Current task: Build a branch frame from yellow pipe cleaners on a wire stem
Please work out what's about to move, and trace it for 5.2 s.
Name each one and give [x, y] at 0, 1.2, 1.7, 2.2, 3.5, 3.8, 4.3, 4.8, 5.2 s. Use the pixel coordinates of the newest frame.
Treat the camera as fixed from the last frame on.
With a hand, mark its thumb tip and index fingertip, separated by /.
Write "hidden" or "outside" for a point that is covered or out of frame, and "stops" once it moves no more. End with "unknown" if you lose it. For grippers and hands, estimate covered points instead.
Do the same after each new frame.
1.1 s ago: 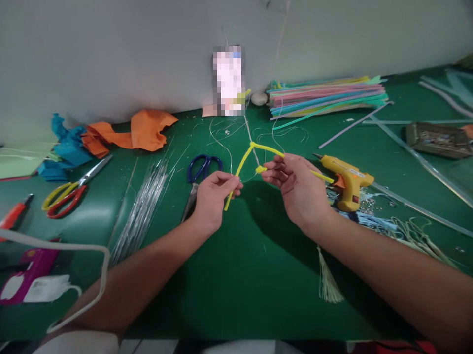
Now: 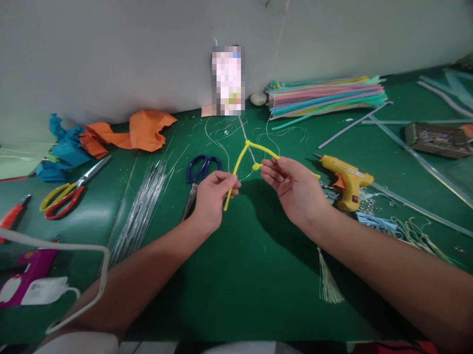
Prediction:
wire frame with yellow pipe cleaners: [248, 144] [250, 146] [249, 147] [262, 151] [239, 155] [248, 154] [266, 154] [262, 152] [261, 150]
left hand: [238, 176]/[234, 181] [239, 180]/[236, 181] [242, 182]/[237, 186] [251, 189]/[247, 190] [244, 183]/[238, 187] [251, 191]/[246, 192] [249, 191]/[251, 189] stops
right hand: [278, 159]/[276, 161] [280, 157]/[280, 161] [258, 167]/[258, 171] [245, 183]/[253, 187] [240, 188]/[247, 192] [243, 188]/[251, 189] [245, 191]/[253, 193] [246, 182]/[253, 192] [247, 184]/[256, 192]

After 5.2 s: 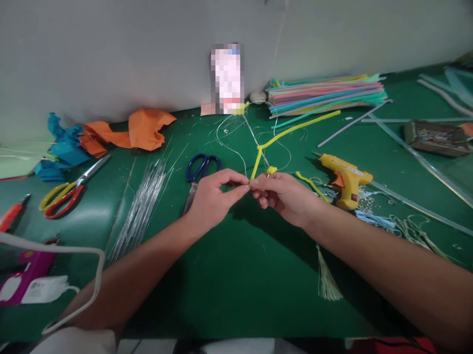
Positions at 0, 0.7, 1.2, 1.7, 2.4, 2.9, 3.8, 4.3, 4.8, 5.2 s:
wire frame with yellow pipe cleaners: [260, 148] [254, 149] [247, 155] [256, 144] [257, 146] [250, 146] [241, 147] [243, 144] [240, 146] [245, 139]
left hand: [249, 186]/[250, 186] [246, 189]/[253, 191] [244, 190]/[251, 191] [245, 185]/[248, 179] [247, 182]/[245, 170] [248, 183]/[242, 178] [248, 182]/[244, 174] [250, 183]/[244, 178] [247, 175]/[242, 177] [239, 168]/[235, 181]

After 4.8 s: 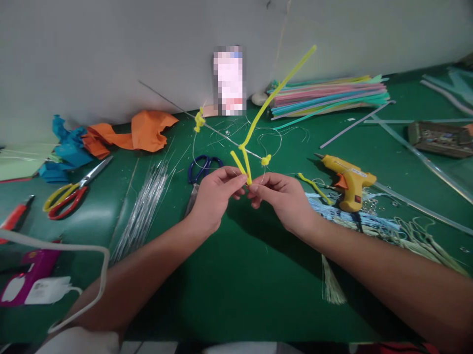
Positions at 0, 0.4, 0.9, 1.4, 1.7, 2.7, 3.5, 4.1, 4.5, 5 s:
wire frame with yellow pipe cleaners: [243, 148] [248, 141] [237, 143] [218, 151] [222, 147] [257, 128] [244, 142] stops
blue-handled scissors: [197, 183] [197, 183] [197, 183] [197, 183] [197, 183] [208, 176] [208, 193] [217, 215] [212, 216] [212, 189]
left hand: [249, 176]/[244, 179] [242, 170]/[238, 182] [256, 180]/[268, 169] [259, 179]/[258, 187] [248, 173]/[238, 179] [213, 174]/[208, 173] [210, 172]/[198, 144] [206, 202]/[224, 198] [191, 211]/[203, 208] [207, 205]/[205, 194]
right hand: [247, 186]/[252, 191] [255, 177]/[257, 183] [258, 193]/[260, 204] [249, 190]/[249, 207] [243, 192]/[248, 188] [268, 166]/[268, 168] [258, 175]/[258, 176] [257, 176]/[255, 178] [261, 172]/[258, 175] [263, 170]/[263, 172]

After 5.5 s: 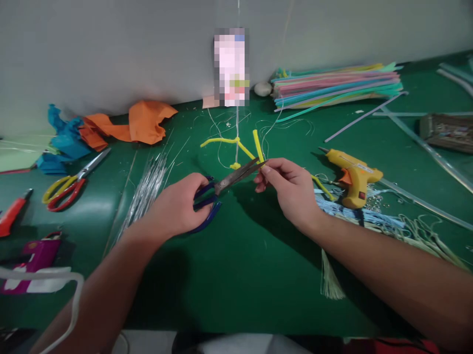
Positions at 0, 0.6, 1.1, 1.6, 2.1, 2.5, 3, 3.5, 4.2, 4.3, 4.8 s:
wire frame with yellow pipe cleaners: [238, 141] [240, 140] [238, 145] [238, 148] [235, 155] [234, 156] [232, 156] [232, 155] [230, 150] [236, 145] [240, 140]
blue-handled scissors: [218, 188] [220, 189] [220, 189] [219, 191] [216, 194] [217, 192] [217, 191] [218, 193] [219, 194] [215, 194] [218, 199]
left hand: [209, 204]/[206, 192] [211, 204]/[211, 194] [216, 204]/[213, 192] [216, 204]/[212, 198] [214, 204]/[214, 204] [216, 203]/[210, 203] [215, 202]/[213, 200] [216, 205]/[211, 196] [218, 208]/[208, 202] [213, 208]/[205, 203] [209, 190]/[213, 233]
right hand: [261, 168]/[260, 169] [261, 167]/[261, 169] [258, 174]/[258, 177] [255, 174]/[259, 180] [257, 176]/[259, 181] [257, 175]/[260, 181] [257, 175]/[260, 181] [258, 178]/[257, 179] [254, 177]/[254, 177] [257, 173]/[255, 173] [257, 169]/[258, 176]

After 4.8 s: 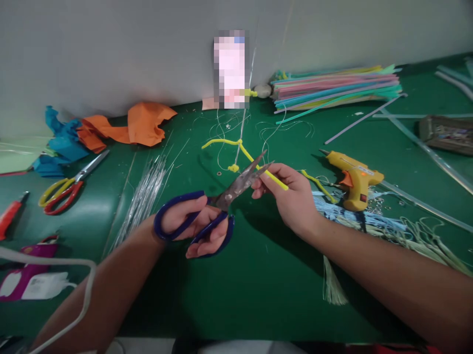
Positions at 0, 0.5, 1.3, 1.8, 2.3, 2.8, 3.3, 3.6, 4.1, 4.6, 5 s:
wire frame with yellow pipe cleaners: [240, 143] [237, 143] [227, 148] [231, 147] [229, 148] [230, 149] [227, 152] [226, 153] [227, 156] [235, 151] [230, 168]
blue-handled scissors: [218, 204] [219, 206] [220, 206] [225, 207] [222, 206] [224, 210] [219, 208] [219, 208] [219, 207] [216, 215] [182, 193]
left hand: [209, 194]/[213, 238] [210, 195]/[209, 239] [211, 194]/[221, 245] [216, 197]/[237, 244] [217, 200]/[232, 242] [216, 206]/[232, 243] [214, 205]/[224, 245] [213, 205]/[219, 242] [214, 210]/[219, 238] [205, 232]/[217, 256] [170, 211]/[187, 225]
right hand: [258, 172]/[259, 179] [259, 174]/[258, 177] [253, 179]/[259, 192] [257, 178]/[260, 187] [257, 180]/[260, 190] [258, 180]/[261, 187] [257, 181]/[259, 187] [257, 181]/[261, 192] [257, 181]/[260, 190] [264, 176]/[263, 178] [252, 181]/[256, 190]

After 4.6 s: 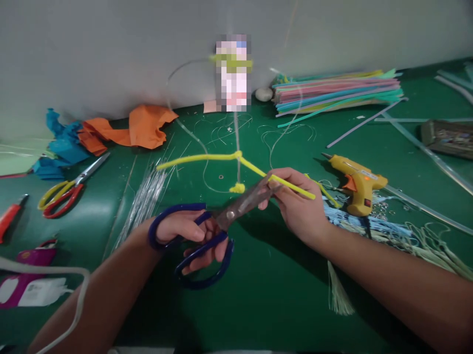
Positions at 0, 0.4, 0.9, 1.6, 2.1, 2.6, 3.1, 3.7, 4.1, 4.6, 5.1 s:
wire frame with yellow pipe cleaners: [239, 155] [233, 171] [229, 180] stops
blue-handled scissors: [220, 220] [185, 198] [203, 201] [219, 205] [232, 226] [232, 225] [227, 223] [225, 231] stops
left hand: [209, 239]/[221, 263] [173, 217]/[190, 231] unknown
right hand: [268, 181]/[267, 183] [255, 185]/[259, 194] [259, 200]/[257, 192] [250, 205]/[252, 186] [246, 215]/[246, 206] [247, 217]/[249, 213] [249, 217]/[251, 220] [246, 225]/[249, 226] stops

